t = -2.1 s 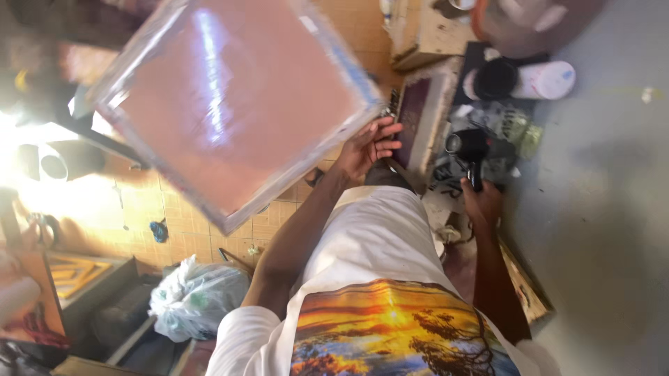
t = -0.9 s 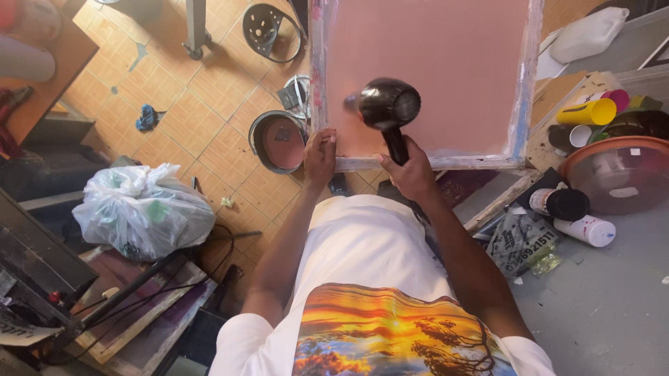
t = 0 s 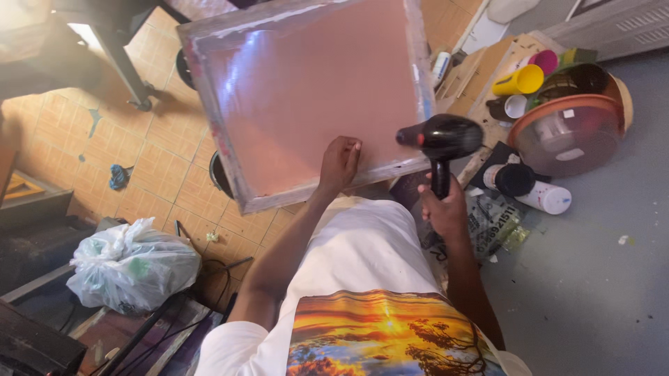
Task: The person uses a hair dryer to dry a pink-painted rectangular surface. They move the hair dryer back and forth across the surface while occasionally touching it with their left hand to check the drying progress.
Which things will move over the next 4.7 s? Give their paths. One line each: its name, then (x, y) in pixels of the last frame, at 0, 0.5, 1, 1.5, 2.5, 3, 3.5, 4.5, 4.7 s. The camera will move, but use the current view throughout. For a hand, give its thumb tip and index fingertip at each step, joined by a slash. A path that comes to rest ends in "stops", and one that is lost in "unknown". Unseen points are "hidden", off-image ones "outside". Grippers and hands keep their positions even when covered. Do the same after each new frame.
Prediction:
pink screen printing frame: (309, 92) (314, 92) (309, 102) (302, 104) (302, 101) (306, 101) stops
black hair dryer: (442, 144) (437, 107) (351, 104) (265, 115) (296, 150) (310, 163) (351, 155) (419, 153) (416, 147)
left hand: (358, 143)/(359, 142) (360, 141)/(361, 139) (283, 160)/(287, 158) (231, 173)/(236, 172) (234, 169)/(238, 167) (242, 169)/(246, 166) (241, 177)/(246, 174) (252, 170)/(256, 167) (250, 170)/(249, 167)
right hand: (422, 185)/(426, 180) (434, 154)/(434, 146) (352, 155)/(351, 147) (288, 160)/(288, 152) (309, 191)/(311, 176) (312, 210)/(313, 201) (342, 203)/(346, 193) (397, 194)/(402, 188) (395, 189)/(403, 182)

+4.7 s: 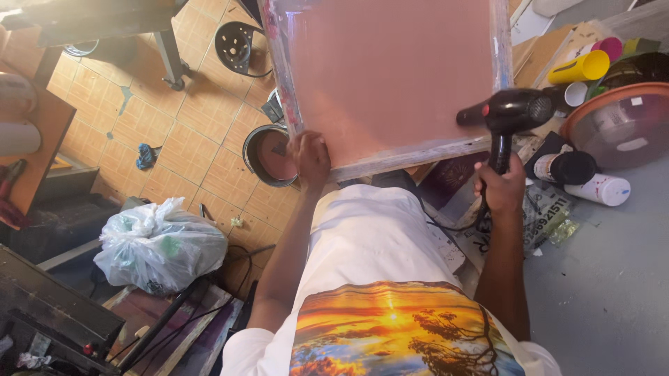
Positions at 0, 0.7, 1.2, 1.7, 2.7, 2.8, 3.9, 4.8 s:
pink screen printing frame: (389, 63) (388, 64) (385, 63) (388, 62) (396, 57) (397, 56) (398, 51) (392, 58)
black hair dryer: (507, 118) (516, 61) outside outside outside outside (300, 0) (343, 40)
left hand: (323, 139)/(321, 136) (314, 124)/(298, 114) (319, 113)/(299, 105) (322, 107)/(297, 100) (325, 119)/(297, 110) (326, 119)/(297, 110) (327, 119)/(298, 110) (330, 134)/(298, 120)
right hand: (477, 163)/(486, 156) (483, 114)/(490, 104) (496, 61)/(505, 56) (485, 16)/(492, 10) (373, 37)/(372, 28) (363, 42)/(361, 30) (325, 60)/(323, 48) (359, 99)/(358, 86)

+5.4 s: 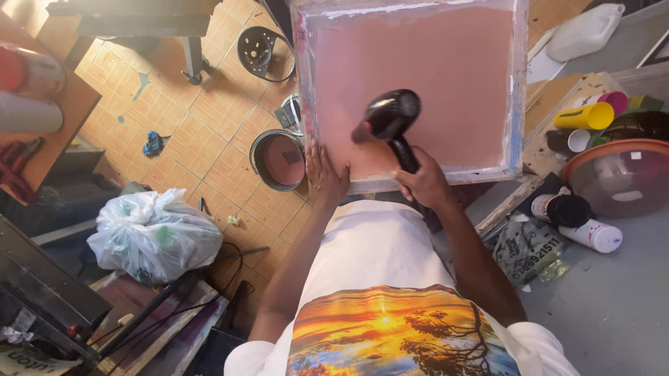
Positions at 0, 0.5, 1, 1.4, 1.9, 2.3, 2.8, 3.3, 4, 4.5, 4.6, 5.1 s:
black hair dryer: (390, 122) (490, 122) (440, 102) (411, 144) (471, 169) (495, 172) (516, 167) (533, 152) (535, 114) (542, 76) (550, 64) (547, 17)
left hand: (349, 165)/(324, 146) (348, 166)/(322, 145) (352, 166)/(325, 144) (355, 167)/(350, 151) (387, 182)/(393, 171) (397, 187)/(399, 185) (407, 185)/(407, 183) (407, 179)/(406, 176) (405, 149)/(402, 139) (416, 140)/(413, 122) (416, 137)/(413, 119) (399, 128)/(398, 117)
right hand: (395, 173)/(397, 165) (464, 169)/(470, 166) (425, 152)/(432, 140) (405, 194)/(408, 186) (452, 198)/(460, 199) (471, 207)/(479, 204) (480, 202)/(487, 198) (491, 187)/(501, 180) (500, 160)/(508, 151) (513, 127)/(516, 120) (518, 117)/(523, 107) (521, 69)/(533, 63)

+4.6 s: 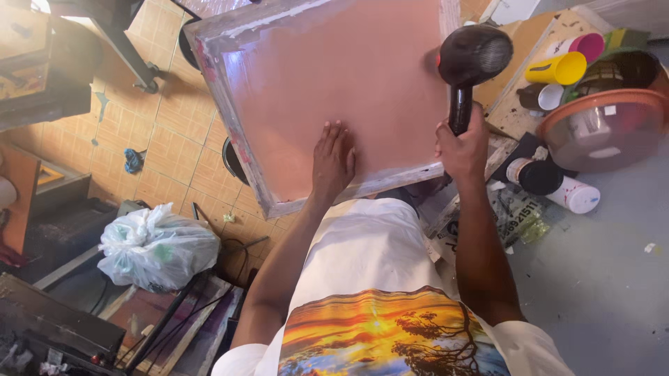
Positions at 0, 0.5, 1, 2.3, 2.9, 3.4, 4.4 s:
black hair dryer: (470, 65) (458, 12) (398, 9) (330, 110) (272, 137) (308, 169) (327, 163)
left hand: (353, 150)/(347, 132) (333, 146)/(331, 133) (321, 149)/(319, 137) (300, 163)/(295, 152) (297, 192)/(260, 176) (304, 202)/(267, 182) (302, 200)/(272, 178)
right hand: (444, 127)/(448, 116) (439, 76)/(451, 67) (389, 73)/(403, 62) (338, 161)/(342, 156) (297, 182)/(296, 168) (324, 212)/(325, 203) (335, 207)/(345, 188)

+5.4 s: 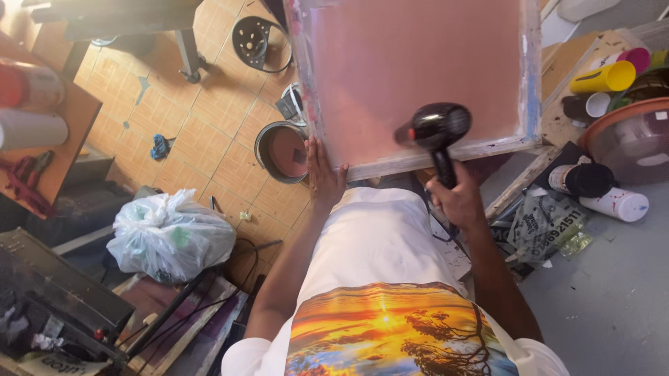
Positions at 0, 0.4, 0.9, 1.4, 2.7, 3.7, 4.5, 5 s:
pink screen printing frame: (416, 67) (414, 67) (415, 64) (413, 69) (413, 67) (409, 59) (422, 54) (420, 52)
black hair dryer: (436, 134) (466, 132) (406, 110) (516, 126) (557, 68) outside outside (371, 1)
left hand: (348, 163)/(319, 140) (359, 157)/(335, 132) (354, 156)/(326, 135) (358, 162)/(331, 135) (354, 150)/(325, 128) (380, 124)/(346, 106) (368, 132)/(333, 122) (353, 140)/(320, 128)
right hand: (429, 182)/(433, 181) (445, 179)/(450, 179) (402, 162)/(405, 157) (494, 173)/(498, 171) (517, 122)/(524, 116) (538, 53)/(542, 44) (436, 34)/(445, 31) (381, 43)/(396, 36)

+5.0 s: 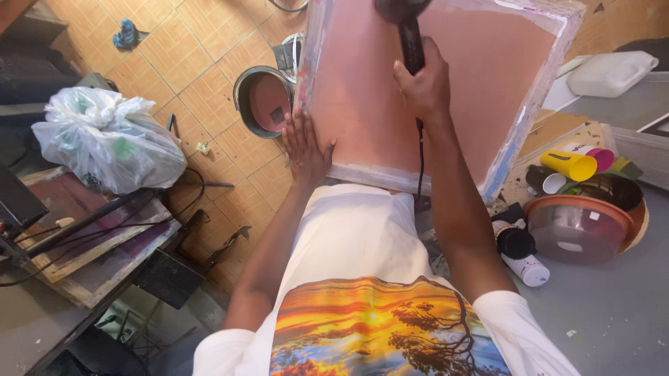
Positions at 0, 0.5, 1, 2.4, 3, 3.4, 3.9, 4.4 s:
pink screen printing frame: (431, 84) (424, 93) (418, 97) (415, 92) (412, 93) (410, 99) stops
black hair dryer: (405, 15) (365, 24) (364, 47) (365, 131) (385, 160) (369, 161) (356, 163) (396, 176)
left hand: (334, 138)/(306, 113) (334, 155)/(314, 126) (330, 154)/(306, 124) (334, 166)/(313, 130) (329, 168)/(313, 133) (331, 165)/(317, 133) (324, 164)/(308, 134) (304, 156)/(282, 126)
right hand: (398, 62)/(414, 63) (360, 77)/(370, 74) (356, 106)/(360, 104) (351, 180)/(356, 177) (370, 200)/(371, 203) (355, 207)/(357, 203) (349, 210)/(352, 210) (381, 217)/(388, 212)

